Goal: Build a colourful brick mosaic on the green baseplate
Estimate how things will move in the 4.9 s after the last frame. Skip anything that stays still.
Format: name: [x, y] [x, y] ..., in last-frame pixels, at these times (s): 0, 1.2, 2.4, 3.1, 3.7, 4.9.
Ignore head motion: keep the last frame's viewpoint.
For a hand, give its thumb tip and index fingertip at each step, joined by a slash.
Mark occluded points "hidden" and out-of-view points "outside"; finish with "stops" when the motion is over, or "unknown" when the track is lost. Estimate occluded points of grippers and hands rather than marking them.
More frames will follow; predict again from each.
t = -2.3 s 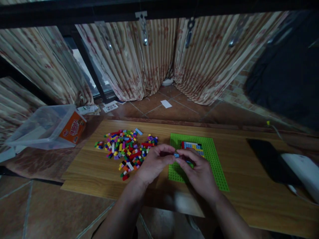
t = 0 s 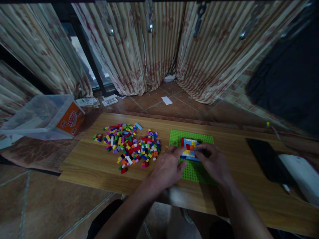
small lilac brick: hidden hidden hidden hidden [158, 143] [177, 155]
left hand: [186, 163]/[188, 151] [189, 166]/[189, 152] [138, 137]/[140, 133] [142, 141]/[146, 139] [143, 142]/[147, 140] [175, 152]/[177, 156]
right hand: [195, 151]/[196, 148] [198, 147]/[199, 145] [160, 149]/[158, 147] [164, 146]/[158, 141] [157, 145]/[156, 143] [179, 154]/[176, 155]

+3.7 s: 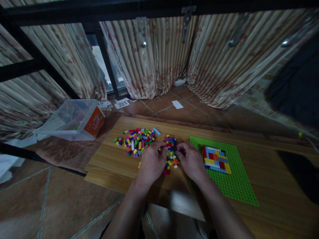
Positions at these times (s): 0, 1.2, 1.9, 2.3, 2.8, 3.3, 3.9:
small lilac brick: [178, 149] [204, 164] [209, 165] [209, 165] hidden hidden hidden
left hand: [166, 148]/[169, 146] [201, 160]/[203, 165] [204, 165]/[207, 168] [204, 165]/[206, 169] [203, 165]/[206, 170] [203, 165]/[206, 167] [205, 169]/[206, 161]
right hand: [178, 151]/[176, 149] [206, 164]/[202, 164] [214, 166]/[213, 166] [215, 163]/[213, 165] [215, 163]/[213, 165] [230, 158]/[226, 158] [228, 153]/[222, 145]

